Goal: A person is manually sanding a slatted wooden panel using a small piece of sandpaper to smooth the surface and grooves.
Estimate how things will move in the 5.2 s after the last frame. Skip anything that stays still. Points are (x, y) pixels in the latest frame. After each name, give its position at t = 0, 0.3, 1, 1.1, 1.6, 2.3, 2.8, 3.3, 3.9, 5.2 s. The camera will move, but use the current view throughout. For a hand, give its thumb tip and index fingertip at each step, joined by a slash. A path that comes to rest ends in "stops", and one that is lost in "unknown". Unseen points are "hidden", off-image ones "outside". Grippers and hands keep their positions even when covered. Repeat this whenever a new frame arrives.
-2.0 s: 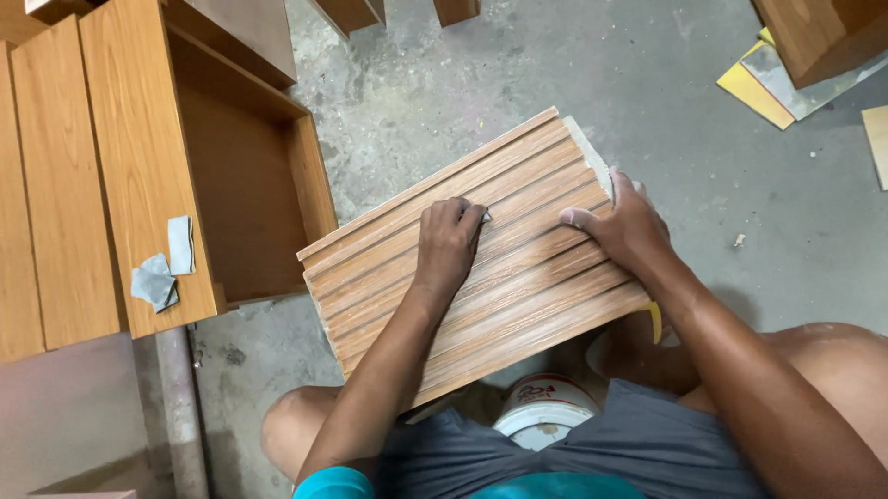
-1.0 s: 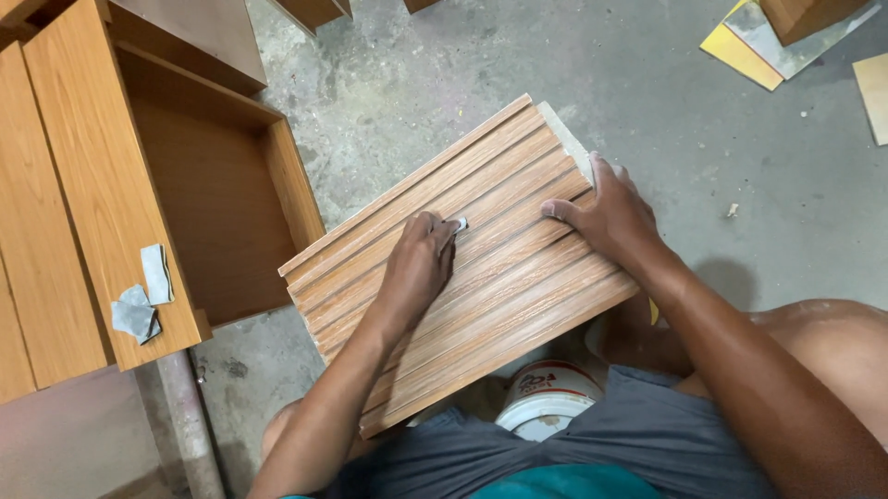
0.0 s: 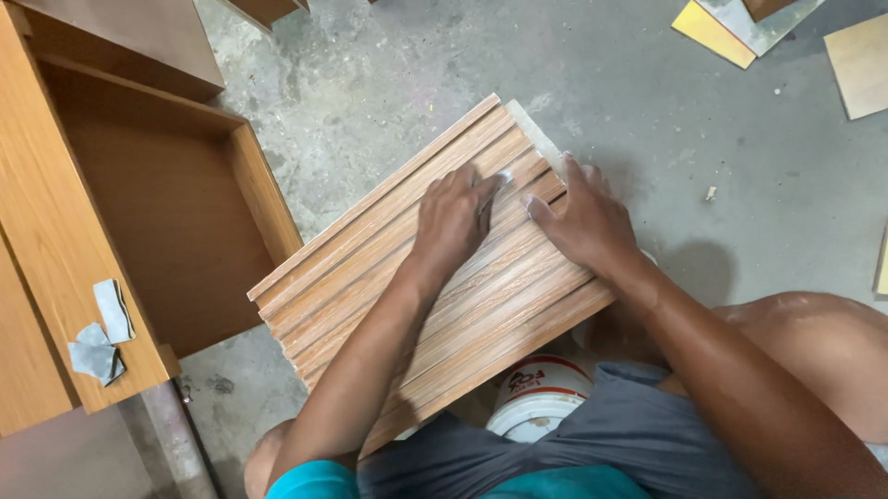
small folded sandpaper piece: (502, 179) (510, 171) (514, 169) (523, 152) (465, 198) (391, 257) (398, 255) (504, 178) (390, 258) (309, 324)
left hand: (490, 199)/(496, 191) (499, 188)/(505, 181) (505, 188)/(510, 180) (516, 179)/(519, 172) (537, 172)/(536, 165) (391, 271)/(395, 264) (397, 268)/(403, 264) (491, 199)/(498, 194) (385, 274)/(391, 268) (291, 332)/(302, 322)
right hand: (528, 199)/(568, 156) (527, 199)/(569, 153) (536, 200)/(569, 159) (534, 201)/(567, 159) (543, 194)/(566, 157) (549, 201)/(566, 162) (540, 202)/(561, 159) (544, 198)/(563, 161) (548, 200)/(563, 157) (535, 201)/(540, 194)

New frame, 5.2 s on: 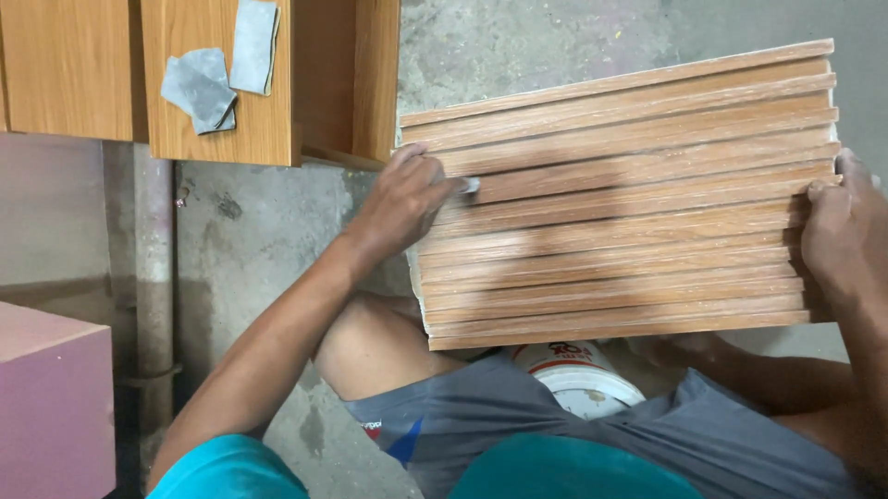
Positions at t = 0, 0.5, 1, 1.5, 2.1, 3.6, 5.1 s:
slatted wooden panel: (617, 208) (623, 206) (613, 201) (614, 208) (626, 204) (543, 206) (571, 213)
small folded sandpaper piece: (469, 186) (435, 196) (462, 182) (513, 180) (538, 172) (402, 175) (566, 148)
left hand: (442, 185)/(465, 181) (413, 194)/(436, 190) (448, 182)/(457, 183) (499, 188)/(511, 183) (530, 186)/(537, 179) (427, 209)/(398, 176) (430, 197)/(403, 167)
right hand: (827, 181)/(816, 177) (825, 181)/(809, 166) (825, 186)/(841, 152) (820, 196)/(849, 158) (827, 198)/(857, 160) (411, 175)/(423, 170) (558, 156)/(558, 159)

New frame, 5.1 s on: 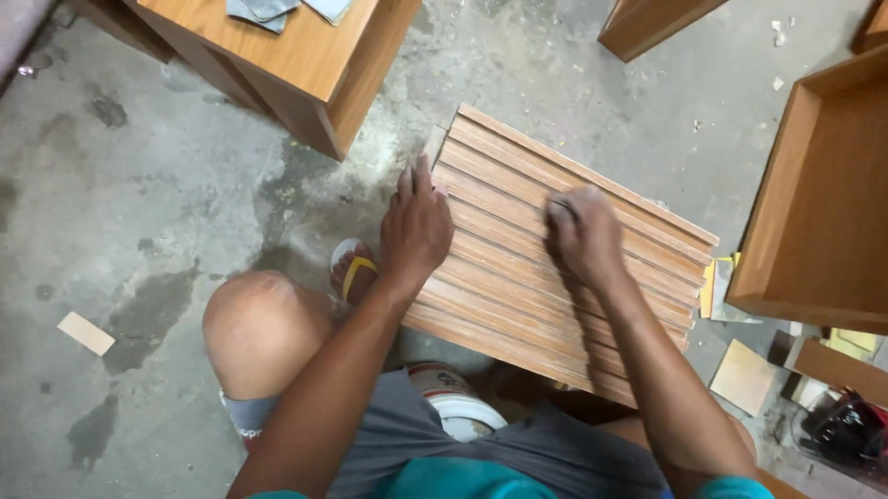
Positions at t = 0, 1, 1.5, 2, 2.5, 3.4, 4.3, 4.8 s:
slatted wooden panel: (558, 252) (553, 269) (554, 272) (554, 268) (558, 270) (562, 272) (566, 274) (571, 272)
small folded sandpaper piece: (558, 202) (642, 255) (665, 273) (643, 269) (641, 259) (689, 282) (664, 267) (596, 234)
left hand: (441, 194)/(424, 157) (440, 192)/(438, 157) (446, 194)/(442, 159) (446, 191)/(441, 157) (452, 193)/(448, 160) stops
right hand: (551, 206)/(547, 208) (640, 262)/(635, 263) (669, 282)/(666, 271) (644, 281)/(643, 269) (626, 269)/(627, 261) (670, 291)/(668, 287) (645, 284)/(645, 277) (578, 244)/(579, 238)

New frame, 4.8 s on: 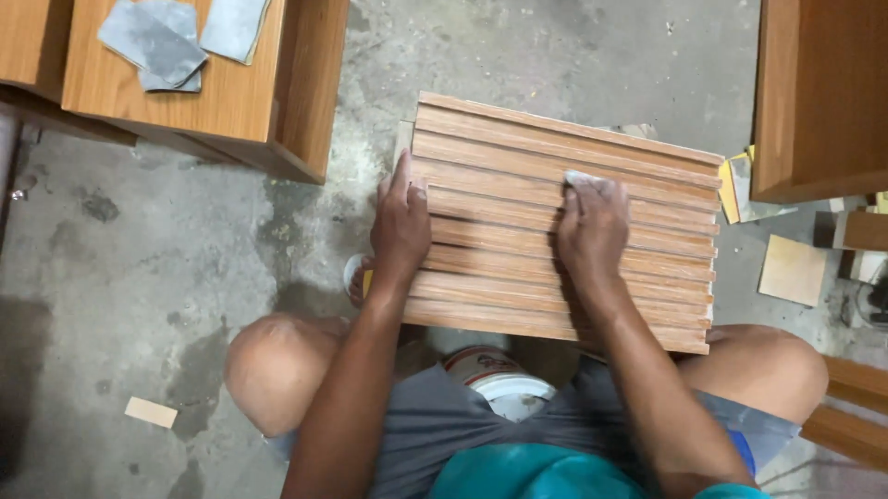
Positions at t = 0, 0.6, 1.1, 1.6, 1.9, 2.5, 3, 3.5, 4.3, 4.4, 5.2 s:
small folded sandpaper piece: (580, 180) (417, 155) (418, 164) (441, 168) (442, 169) (664, 201) (708, 207) (645, 203) (680, 178) (612, 172) (643, 179)
left hand: (417, 187)/(407, 152) (412, 193)/(405, 160) (388, 186)/(398, 168) (386, 180)/(405, 160) (383, 178)/(406, 159) (416, 191)/(411, 164) (423, 191)/(416, 165) (425, 189)/(418, 162) (436, 188)/(410, 157) (436, 191)/(411, 158) (442, 185)/(416, 155)
right hand: (564, 196)/(564, 190) (423, 180)/(422, 166) (423, 178)/(420, 165) (439, 183)/(436, 173) (441, 186)/(439, 173) (647, 219)/(643, 218) (694, 218)/(689, 212) (648, 219)/(645, 211) (663, 192)/(662, 189) (614, 191)/(611, 185) (622, 195)/(624, 185)

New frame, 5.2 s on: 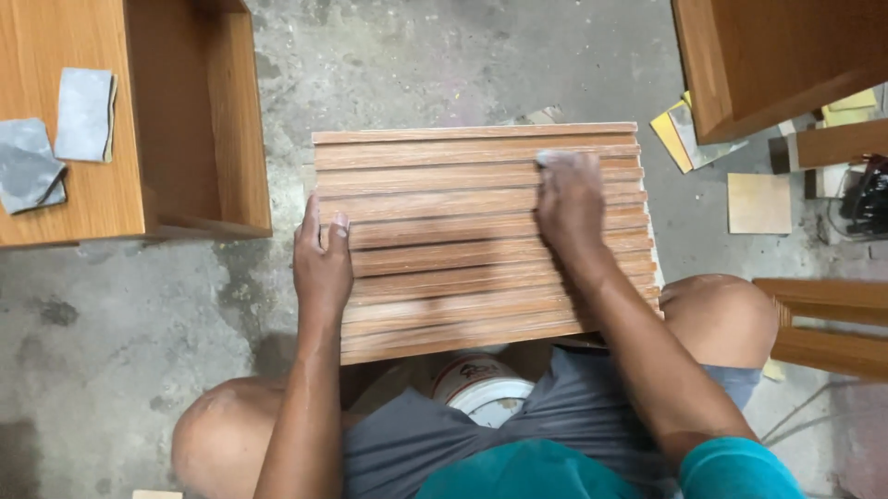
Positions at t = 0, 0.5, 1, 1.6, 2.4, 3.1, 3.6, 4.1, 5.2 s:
slatted wooden panel: (486, 238) (486, 240) (487, 238) (472, 235) (478, 238) (480, 234) (452, 238) (447, 238) (480, 225)
small folded sandpaper piece: (552, 158) (516, 159) (534, 157) (407, 165) (327, 175) (513, 151) (413, 166) (355, 170) (635, 140)
left hand: (342, 221)/(314, 196) (341, 220)/(313, 196) (347, 220)/(319, 194) (314, 226)/(306, 193) (320, 235)/(318, 198) (327, 207)/(289, 191) (327, 206)/(289, 195) (325, 204)/(288, 195) (330, 203)/(298, 187)
right hand: (537, 179)/(537, 168) (524, 177)/(521, 167) (540, 177)/(536, 169) (406, 182)/(404, 173) (345, 189)/(342, 181) (513, 164)/(521, 151) (417, 174)/(432, 163) (360, 172)/(377, 165) (634, 150)/(645, 153)

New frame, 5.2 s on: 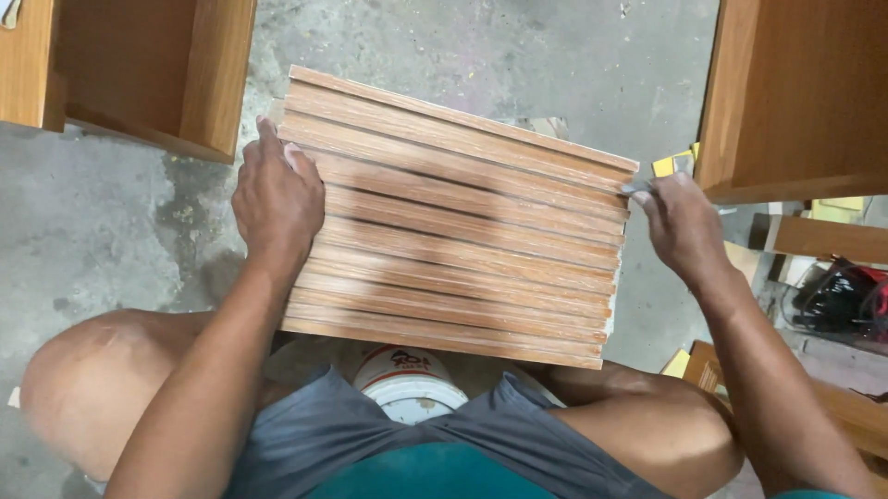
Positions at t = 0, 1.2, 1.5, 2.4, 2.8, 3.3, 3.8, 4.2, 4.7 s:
slatted wooden panel: (451, 225) (434, 223) (433, 225) (444, 221) (430, 224) (427, 223) (434, 220) (447, 228) (452, 232)
small folded sandpaper piece: (634, 187) (496, 168) (557, 189) (480, 163) (340, 129) (348, 129) (343, 118) (472, 166) (577, 190)
left hand: (294, 153)/(264, 123) (289, 155)/(252, 119) (291, 153)/(255, 118) (294, 157)/(258, 122) (289, 153)/(248, 123) (292, 150)/(244, 125) (295, 151)/(249, 124) (294, 156)/(257, 128) (294, 155)/(261, 130)
right hand: (630, 197)/(640, 203) (503, 171)/(525, 179) (559, 186)/(575, 195) (482, 169)/(493, 170) (334, 135)/(341, 126) (342, 132)/(353, 129) (337, 130)/(351, 129) (479, 165)/(485, 169) (579, 193)/(591, 195)

